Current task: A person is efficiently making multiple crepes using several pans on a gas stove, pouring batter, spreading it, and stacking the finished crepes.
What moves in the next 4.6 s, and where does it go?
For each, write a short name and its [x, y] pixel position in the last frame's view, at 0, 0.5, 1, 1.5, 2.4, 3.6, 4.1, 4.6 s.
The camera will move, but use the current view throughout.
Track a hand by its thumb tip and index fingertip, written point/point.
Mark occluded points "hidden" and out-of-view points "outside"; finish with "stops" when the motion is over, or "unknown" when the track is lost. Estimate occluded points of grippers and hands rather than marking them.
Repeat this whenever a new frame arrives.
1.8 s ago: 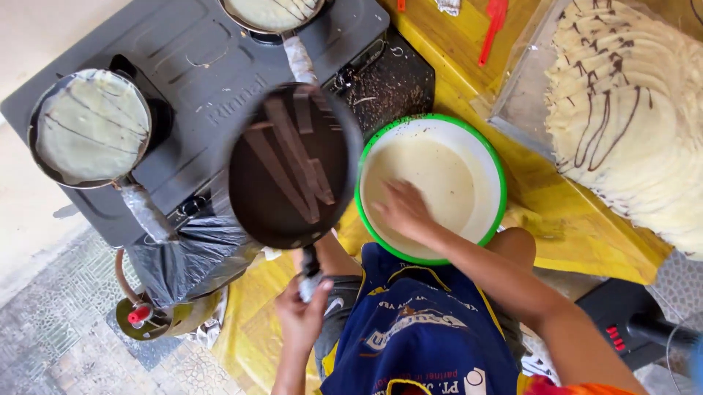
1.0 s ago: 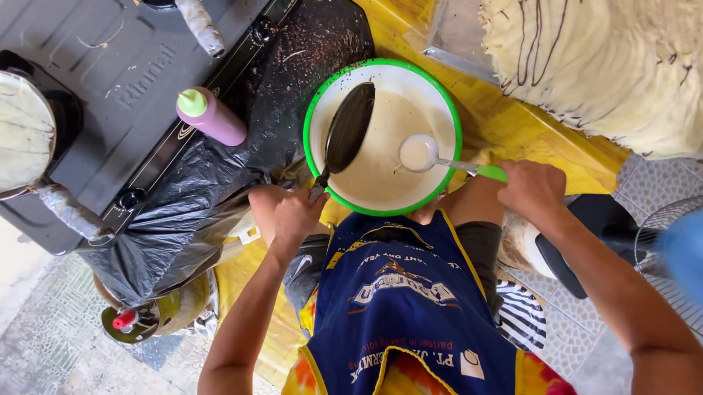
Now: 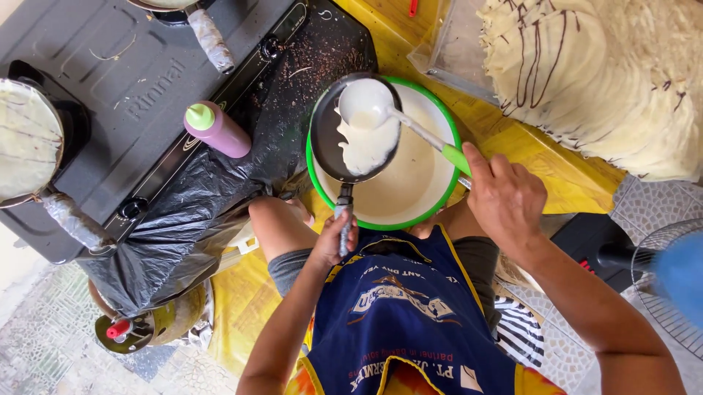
small frying pan with wrapped handle: [355, 127] [388, 143] [397, 141] [369, 136] [378, 144] outside [5, 140] [5, 140]
small frying pan with wrapped handle: [20, 143] [20, 143] [20, 143] [20, 143] [20, 143] [153, 8] outside outside
ladle with green handle: [417, 128] [426, 143] [447, 135] [454, 162] [421, 208] [434, 215] stops
crepe with chocolate stripes: [22, 140] [22, 140] [22, 140] [22, 140] [22, 140] [137, 7] outside outside
crepe with chocolate stripes: hidden [388, 147] [396, 144] [369, 136] [379, 143] [0, 135] [7, 138] [7, 138]
left hand: [347, 209]/[355, 223] [360, 186]/[359, 208] [362, 211]/[353, 226] [345, 209]/[318, 217] [334, 211]/[325, 215] [75, 190]/[99, 201] unknown
right hand: [487, 171]/[467, 149] [476, 191]/[469, 163] [486, 188]/[489, 161] [484, 200]/[490, 183] [426, 222]/[428, 204] [250, 106]/[222, 108] [497, 61]/[499, 51] outside

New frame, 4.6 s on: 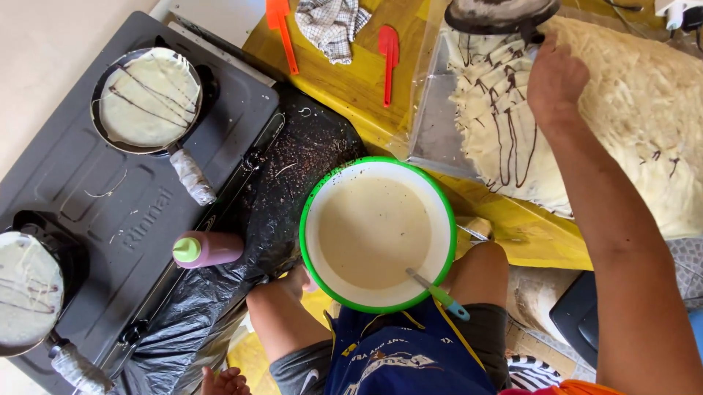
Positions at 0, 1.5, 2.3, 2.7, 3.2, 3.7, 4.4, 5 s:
small frying pan with wrapped handle: [500, 11] [243, 155] [227, 192] [31, 376] [296, 274] [367, 254] outside [312, 247]
ladle with green handle: [433, 291] [433, 291] [433, 291] [433, 291] [433, 291] [433, 291] [427, 279] [422, 271]
purple squeeze bottle with green cap: [209, 249] [209, 249] [209, 249] [209, 249] [343, 296] [424, 267] [202, 251] [200, 248]
crepe with chocolate stripes: [483, 49] [470, 34] stops
left hand: [202, 361]/[238, 369] [320, 242]/[320, 245] [299, 297]/[304, 293] outside [304, 366]/[309, 382] [358, 342]/[357, 354] outside [313, 346]/[308, 364]
right hand: [547, 72]/[555, 30] [481, 45]/[482, 42] [491, 67]/[502, 75] [216, 290]/[216, 222] [334, 329]/[327, 272] [418, 284]/[418, 238] [203, 276]/[205, 230] [449, 273]/[459, 269]

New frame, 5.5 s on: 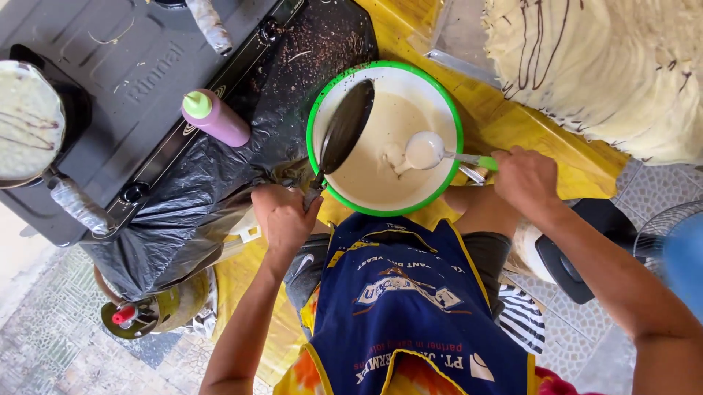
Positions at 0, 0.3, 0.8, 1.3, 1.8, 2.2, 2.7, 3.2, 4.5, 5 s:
small frying pan with wrapped handle: [347, 126] [359, 130] [335, 113] [351, 78] [386, 133] [397, 123] [369, 127] [381, 133] [319, 34] outside
ladle with green handle: [456, 157] [439, 152] [421, 108] [420, 119] [429, 119] [457, 116] [467, 133] [426, 188] [440, 198] [440, 198]
crepe with chocolate stripes: hidden hidden hidden hidden [386, 136] [395, 124] [368, 127] [381, 132] [321, 32] outside
left hand: [320, 196]/[301, 210] [334, 187]/[331, 206] [316, 179]/[324, 202] [351, 172]/[359, 187] [359, 181]/[353, 201] [362, 194]/[359, 212] [341, 198]/[330, 213] [331, 199]/[313, 197] [309, 124]/[316, 147] [210, 2]/[234, 21]
right hand: [499, 173]/[502, 166] [490, 181]/[483, 159] [477, 148]/[467, 125] [484, 163]/[471, 140] [468, 163]/[468, 136] [497, 168]/[500, 141] [498, 177]/[503, 158] [447, 204]/[443, 197] outside [496, 16]/[468, 22]

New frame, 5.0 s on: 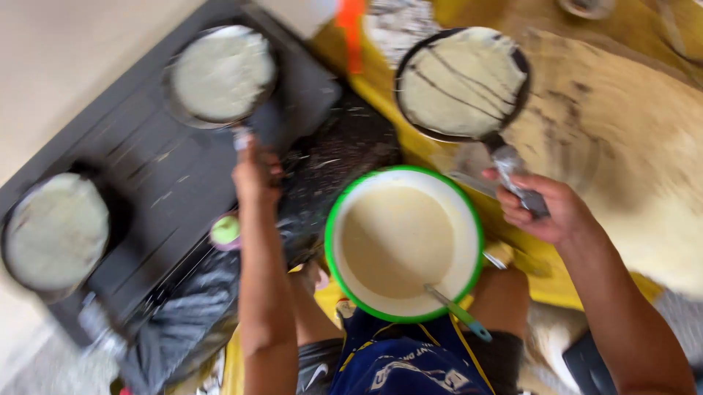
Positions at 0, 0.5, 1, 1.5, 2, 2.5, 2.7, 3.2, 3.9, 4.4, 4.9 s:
small frying pan with wrapped handle: [222, 75] [221, 102] stops
small frying pan with wrapped handle: [462, 84] [571, 59] [510, 53] [122, 326] [254, 291] [406, 279] [405, 277] [226, 268] [329, 271] [378, 250] [384, 245]
ladle with green handle: [456, 311] [456, 311] [456, 311] [456, 311] [456, 311] [456, 311] [456, 311] [456, 311] [440, 303] [472, 287] [434, 293]
purple squeeze bottle with green cap: [226, 232] [226, 232] [226, 232] [226, 232] [325, 237] [471, 328] [477, 306] [323, 245] [237, 241] stops
crepe with chocolate stripes: [461, 83] [509, 85] [544, 87] stops
crepe with chocolate stripes: [223, 74] [221, 97] stops
left hand: [249, 137]/[268, 149] [282, 236]/[340, 244] [381, 270]/[384, 254] outside/[232, 387] [284, 384]/outside [386, 353]/[376, 363] [385, 351]/[376, 361] [272, 369]/[273, 384] [333, 364]/[320, 383] [346, 314]/[323, 318] [356, 300]/[349, 316]
right hand: [515, 181]/[488, 177] [624, 131]/[629, 109] [526, 151]/[527, 152] [262, 268]/[283, 228] [320, 244]/[331, 202] [456, 346]/[461, 300] [461, 319]/[479, 283] [316, 268]/[327, 224] [460, 313]/[459, 289] [528, 313]/[524, 301] [503, 319]/[486, 301]

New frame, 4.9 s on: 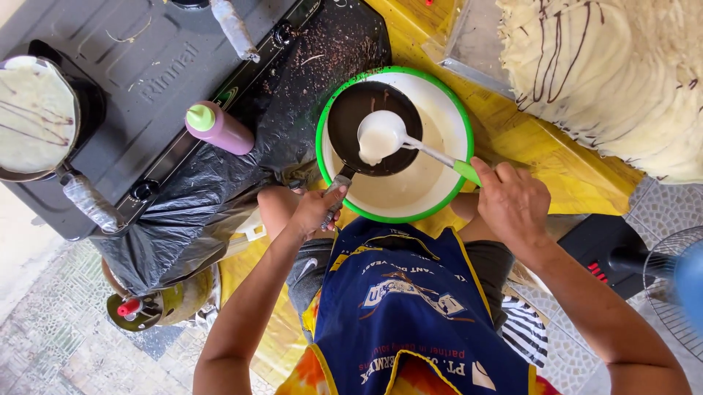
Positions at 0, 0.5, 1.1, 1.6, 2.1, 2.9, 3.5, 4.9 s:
small frying pan with wrapped handle: [29, 118] [29, 118] [29, 118] [29, 118] [29, 118] [29, 118] [29, 118] outside
small frying pan with wrapped handle: [375, 128] [360, 127] [402, 135] [413, 138] [387, 131] [406, 148] [376, 136] [18, 114]
ladle with green handle: [426, 150] [431, 113] [434, 130] [466, 127] [483, 138] [433, 202] [444, 209] [444, 209]
crepe with chocolate stripes: [31, 116] [31, 116] [31, 116] [31, 116] [31, 116] [31, 116] [31, 116] [433, 1]
crepe with chocolate stripes: hidden hidden [402, 138] [411, 139] [387, 130] [406, 147] [376, 135] [21, 111]
left hand: [347, 188]/[341, 207] [338, 203]/[348, 221] [365, 176]/[361, 200] [370, 207]/[359, 221] [356, 203]/[334, 211] [347, 212]/[330, 210] [325, 195]/[321, 203] [71, 226]/[145, 194]
right hand: [491, 182]/[476, 166] [498, 152]/[480, 134] [493, 174]/[483, 150] [505, 183]/[509, 156] [518, 186]/[525, 163] [446, 214]/[439, 205] [291, 218]/[284, 204] [488, 107]/[464, 90]

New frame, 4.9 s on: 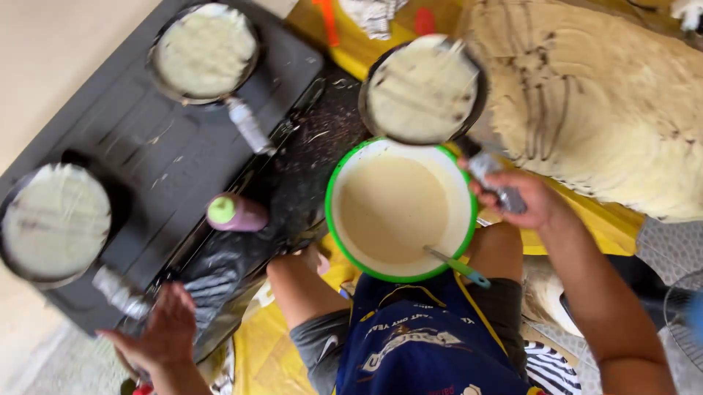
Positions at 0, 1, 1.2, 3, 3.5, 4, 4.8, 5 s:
small frying pan with wrapped handle: [424, 91] [487, 11] [308, 56] [151, 141] stops
crepe with chocolate stripes: [423, 89] [499, 38] [509, 31] stops
left hand: [99, 331]/[166, 283] [300, 282]/[291, 283] [333, 278]/[298, 264] unknown
right hand: [487, 182]/[462, 165] [504, 76]/[514, 57] [396, 122]/[381, 127] [471, 293]/[466, 290] [469, 286]/[466, 284] [468, 293]/[467, 288] [299, 147]/[304, 150] [256, 116]/[268, 127]

